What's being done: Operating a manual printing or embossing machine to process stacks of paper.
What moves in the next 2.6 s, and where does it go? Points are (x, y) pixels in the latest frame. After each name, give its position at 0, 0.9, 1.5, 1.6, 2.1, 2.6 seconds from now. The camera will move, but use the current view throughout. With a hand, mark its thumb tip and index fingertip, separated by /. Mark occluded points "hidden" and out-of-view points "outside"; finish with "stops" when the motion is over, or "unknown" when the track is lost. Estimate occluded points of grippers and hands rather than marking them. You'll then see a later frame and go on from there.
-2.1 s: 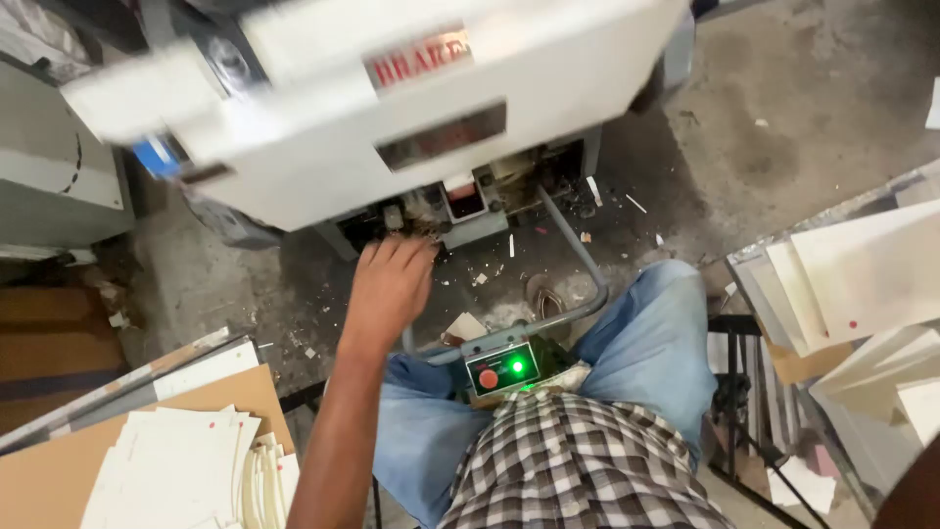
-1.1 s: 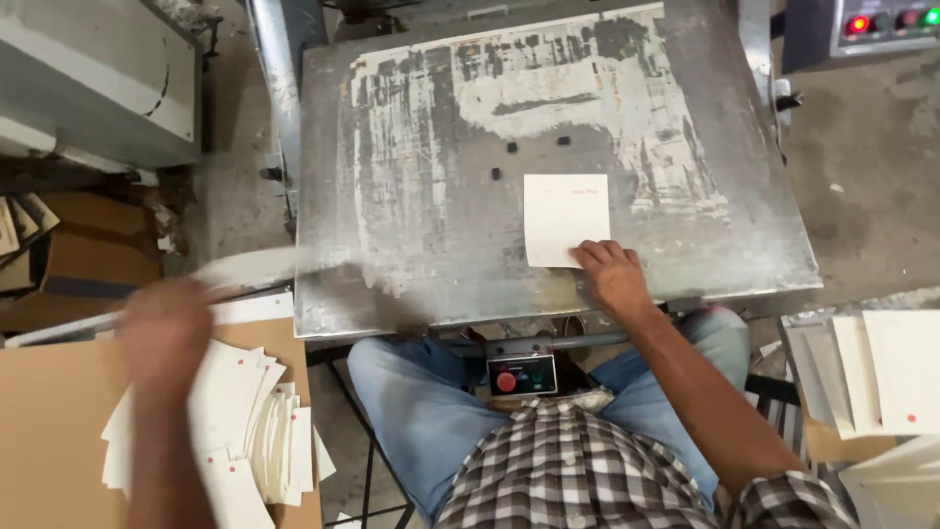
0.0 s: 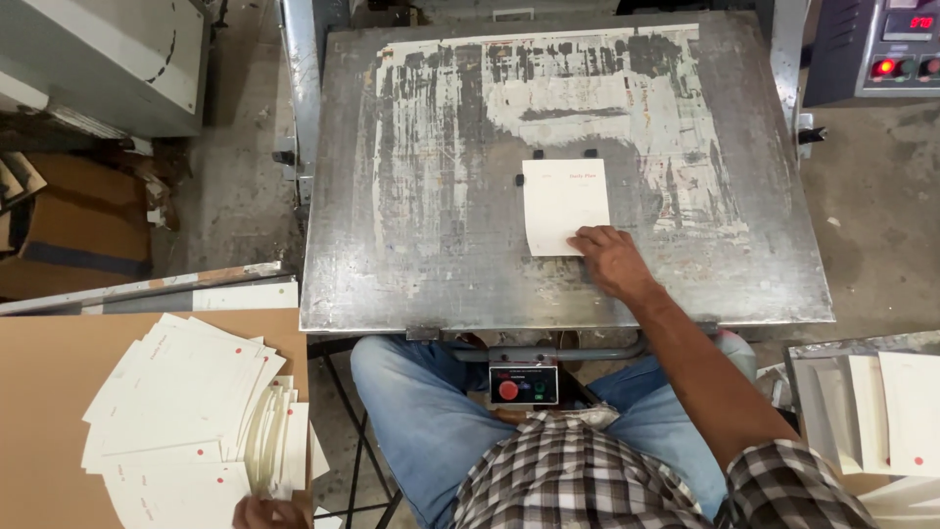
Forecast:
cream printed paper sheet: (176, 492) (188, 511) stops
cream printed paper sheet: (566, 206) (577, 117) (564, 259) (571, 267) (749, 169) (670, 96)
left hand: (274, 492)/(260, 489) (341, 428)/(332, 406) (531, 322)/(525, 292) (530, 339)/(523, 313) (344, 402)/(334, 388) (410, 473)/(407, 460)
right hand: (591, 256)/(574, 239) (633, 165)/(615, 143) (618, 290)/(604, 276) (624, 297)/(611, 286) (777, 224)/(781, 204) (710, 191)/(697, 160)

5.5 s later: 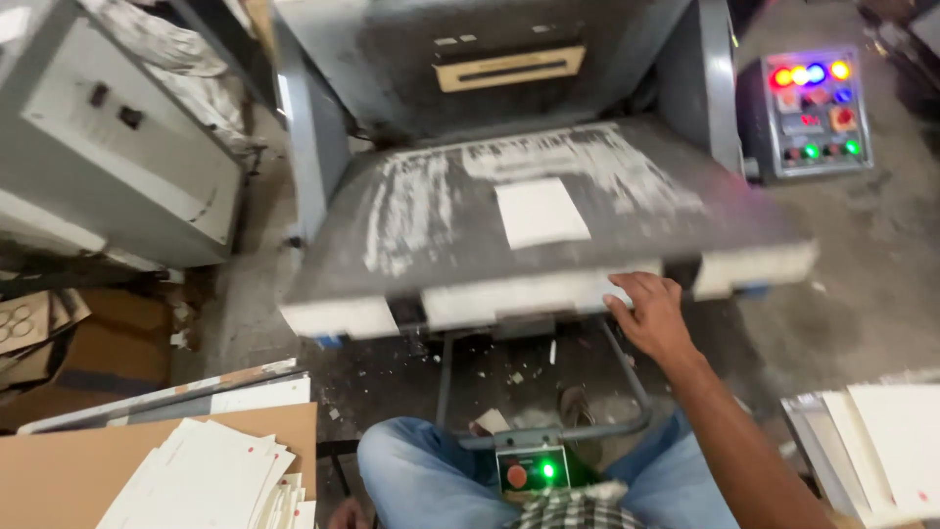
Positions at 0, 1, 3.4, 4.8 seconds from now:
cream printed paper sheet: (540, 212) hidden outside outside
cream printed paper sheet: (902, 445) outside (534, 275) hidden
left hand: (353, 510)/(350, 500) (420, 448)/(424, 435) outside (330, 500)/(322, 480)
right hand: (609, 300)/(613, 279) (871, 473)/(910, 455) (572, 326)/(553, 307) (761, 355)/(770, 355)

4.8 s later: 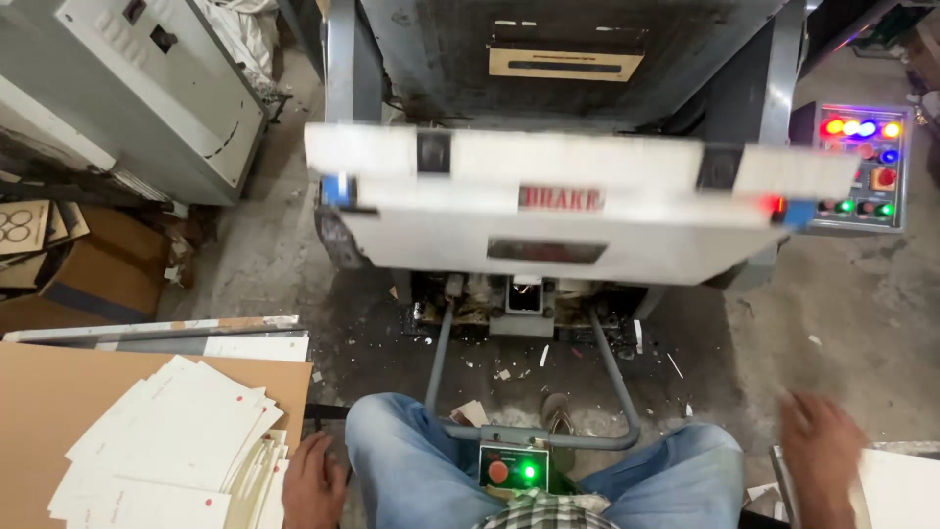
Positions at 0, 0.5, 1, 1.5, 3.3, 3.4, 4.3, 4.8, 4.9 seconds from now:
cream printed paper sheet: hidden hidden hidden (593, 194) hidden outside outside stops
cream printed paper sheet: (902, 492) (902, 492) (939, 527) outside (573, 294) (571, 294) (553, 321) (555, 331) (555, 329)
left hand: (332, 460)/(327, 439) (375, 420)/(381, 409) (379, 393)/(385, 383) (567, 304)/(574, 295) unknown
right hand: (785, 398)/(794, 399) outside outside outside (593, 347)/(584, 315) (591, 348)/(583, 315) (607, 336)/(598, 334) (597, 350)/(595, 338) (594, 351)/(594, 343)

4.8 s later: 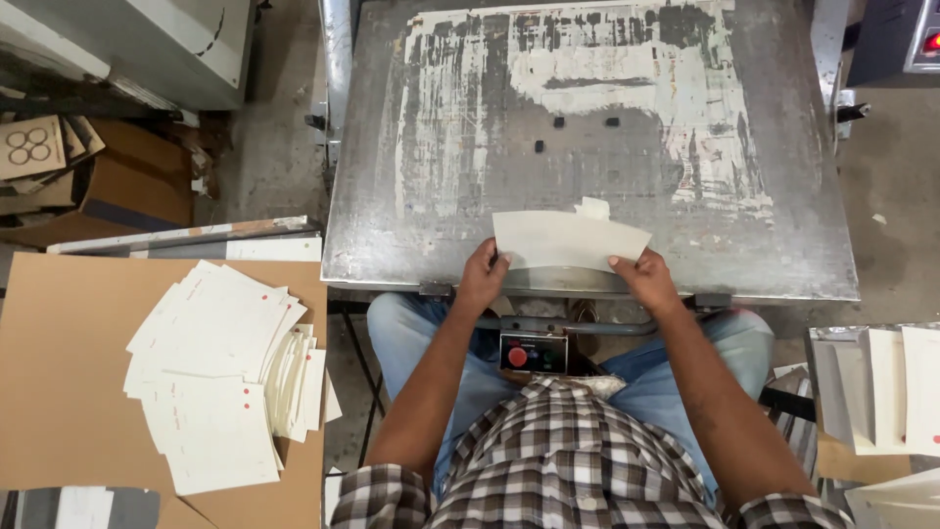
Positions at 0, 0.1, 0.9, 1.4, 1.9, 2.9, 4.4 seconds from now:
cream printed paper sheet: (570, 241) (569, 239) (587, 260) (620, 192) (588, 190) (580, 182) hidden
cream printed paper sheet: (925, 391) (925, 391) (925, 391) (925, 391) (925, 391) (925, 391) outside
left hand: (508, 256)/(509, 242) (511, 257)/(508, 247) (521, 266)/(520, 257) (547, 351)/(548, 344) (547, 389)/(543, 377) (556, 396)/(556, 393) (537, 359)/(543, 342)
right hand: (612, 259)/(611, 247) (609, 261)/(610, 253) (634, 276)/(627, 270) (663, 249)/(643, 217) (617, 241)/(602, 214) (580, 247)/(594, 209) (878, 381)/(920, 382)

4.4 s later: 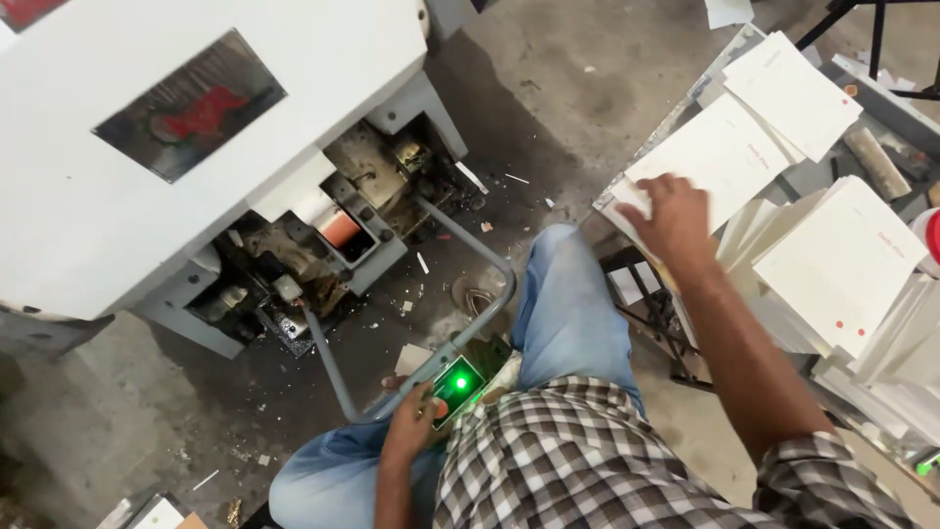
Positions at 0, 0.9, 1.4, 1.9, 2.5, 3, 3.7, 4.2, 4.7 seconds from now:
cream printed paper sheet: hidden hidden (288, 272) (286, 299) outside outside outside outside hidden
cream printed paper sheet: (708, 165) (720, 159) hidden hidden (330, 255) (326, 254) (343, 199) hidden hidden
left hand: (436, 401)/(431, 382) (388, 391)/(382, 363) (356, 297)/(329, 274) (309, 298)/(298, 297) outside outside outside (338, 461)/(316, 452) (378, 461)/(345, 441)
right hand: (618, 210)/(637, 188) (695, 216)/(692, 199) unknown

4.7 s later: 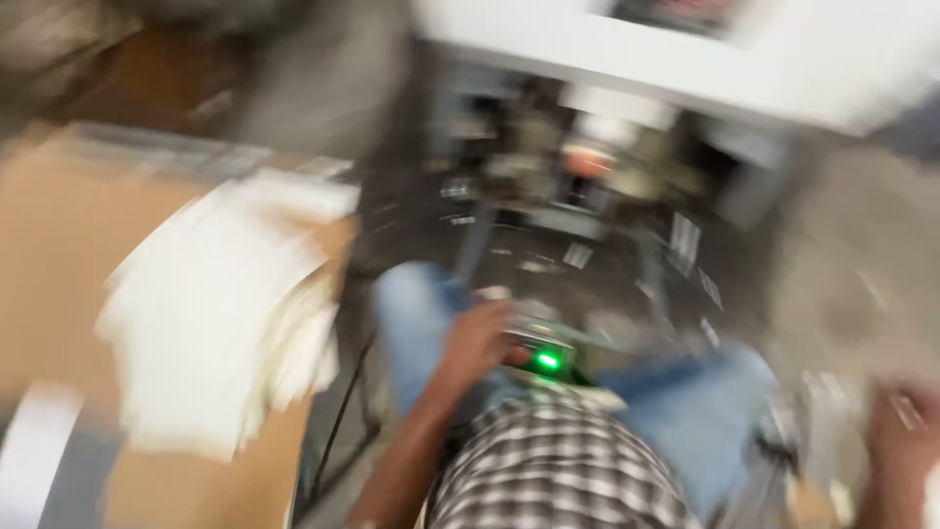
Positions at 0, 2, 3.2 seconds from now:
cream printed paper sheet: hidden (659, 196) (175, 318)
left hand: (510, 348)/(512, 311) (612, 249)/(615, 249) (228, 347)/(228, 357)

